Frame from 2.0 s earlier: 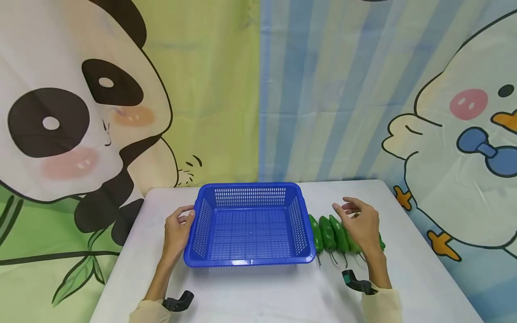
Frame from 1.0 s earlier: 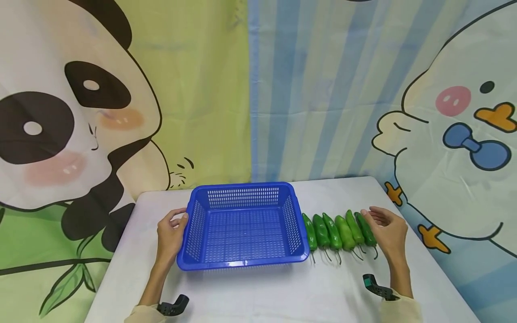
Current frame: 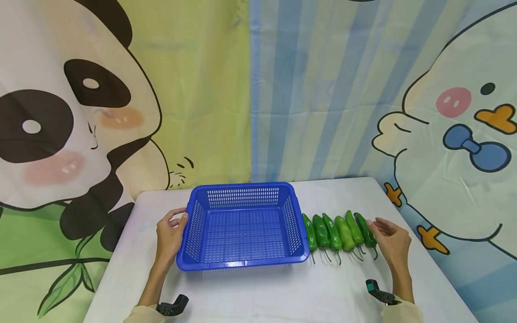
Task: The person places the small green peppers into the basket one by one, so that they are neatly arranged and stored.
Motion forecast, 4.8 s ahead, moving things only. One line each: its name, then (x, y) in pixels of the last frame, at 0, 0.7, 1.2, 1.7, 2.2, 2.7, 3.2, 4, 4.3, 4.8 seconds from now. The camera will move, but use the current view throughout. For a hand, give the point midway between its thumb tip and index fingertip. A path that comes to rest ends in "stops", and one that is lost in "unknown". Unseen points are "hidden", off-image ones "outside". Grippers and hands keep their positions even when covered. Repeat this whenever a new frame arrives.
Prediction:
dark green pepper: (365, 230) (365, 230) (364, 228) (363, 228) (363, 228) (365, 226) (369, 226) (373, 223) (373, 220) (373, 217)

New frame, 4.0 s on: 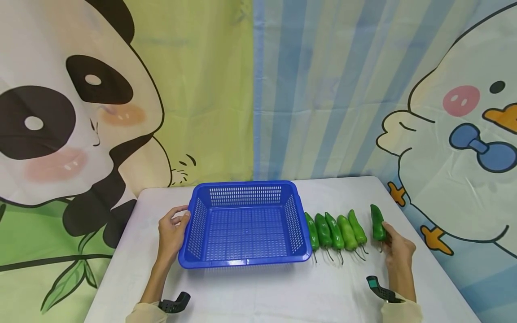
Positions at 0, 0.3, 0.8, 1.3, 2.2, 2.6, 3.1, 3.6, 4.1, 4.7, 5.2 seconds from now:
dark green pepper: (377, 223) (377, 221) (377, 218) (375, 217) (363, 212) (356, 211) (351, 211) (343, 211) (335, 208) (329, 207) (322, 205)
right hand: (385, 224) (384, 222) (385, 219) (383, 219) (372, 216) (364, 215) (359, 214) (349, 214) (342, 211) (335, 209) (328, 208)

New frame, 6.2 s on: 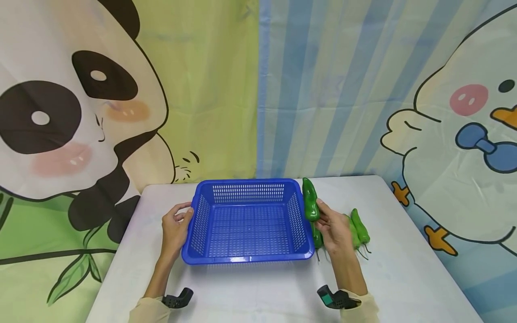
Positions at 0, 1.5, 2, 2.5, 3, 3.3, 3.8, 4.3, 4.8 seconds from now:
dark green pepper: (310, 200) (286, 203) (276, 205) (268, 208) (257, 210) (251, 210) (240, 212) (229, 215) (220, 218)
right hand: (316, 203) (289, 204) (280, 206) (270, 209) (258, 211) (253, 211) (242, 213) (230, 215) (222, 217)

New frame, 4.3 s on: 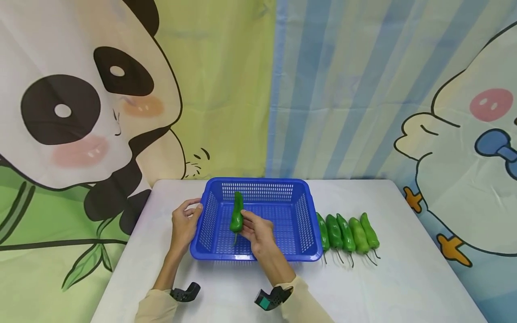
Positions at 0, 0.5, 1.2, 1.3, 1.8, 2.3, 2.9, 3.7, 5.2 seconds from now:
dark green pepper: (238, 213) (229, 215) (222, 218) (221, 219) (216, 223) stops
right hand: (238, 213) (230, 215) (222, 218) (221, 219) (217, 222) (217, 222) (219, 221) (220, 227) (238, 211)

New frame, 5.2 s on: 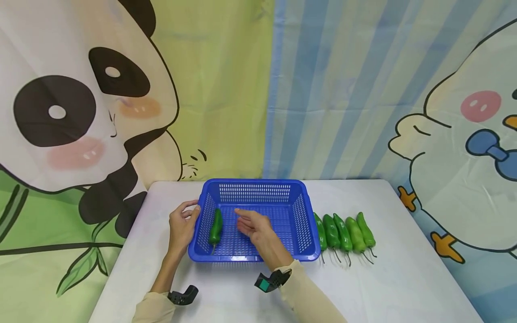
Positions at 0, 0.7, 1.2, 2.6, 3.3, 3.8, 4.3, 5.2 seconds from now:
right hand: (236, 212) (248, 205) (263, 201) (332, 200) (359, 210) (371, 215) (379, 220) (374, 231)

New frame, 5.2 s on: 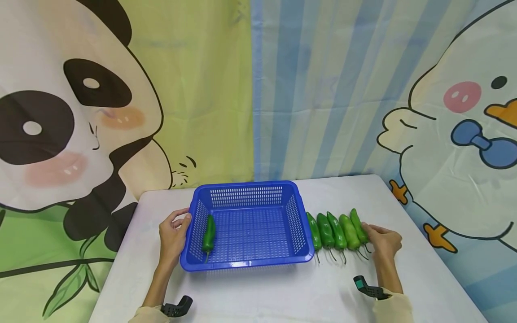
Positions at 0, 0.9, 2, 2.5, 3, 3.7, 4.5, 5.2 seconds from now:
slim light green pepper: (359, 226) (358, 225) (358, 226) (361, 226) (364, 225) (368, 223) (363, 217) (352, 212)
right hand: (367, 227) (363, 228) (364, 228) (366, 226) (368, 225) (374, 226) (368, 221) (359, 216)

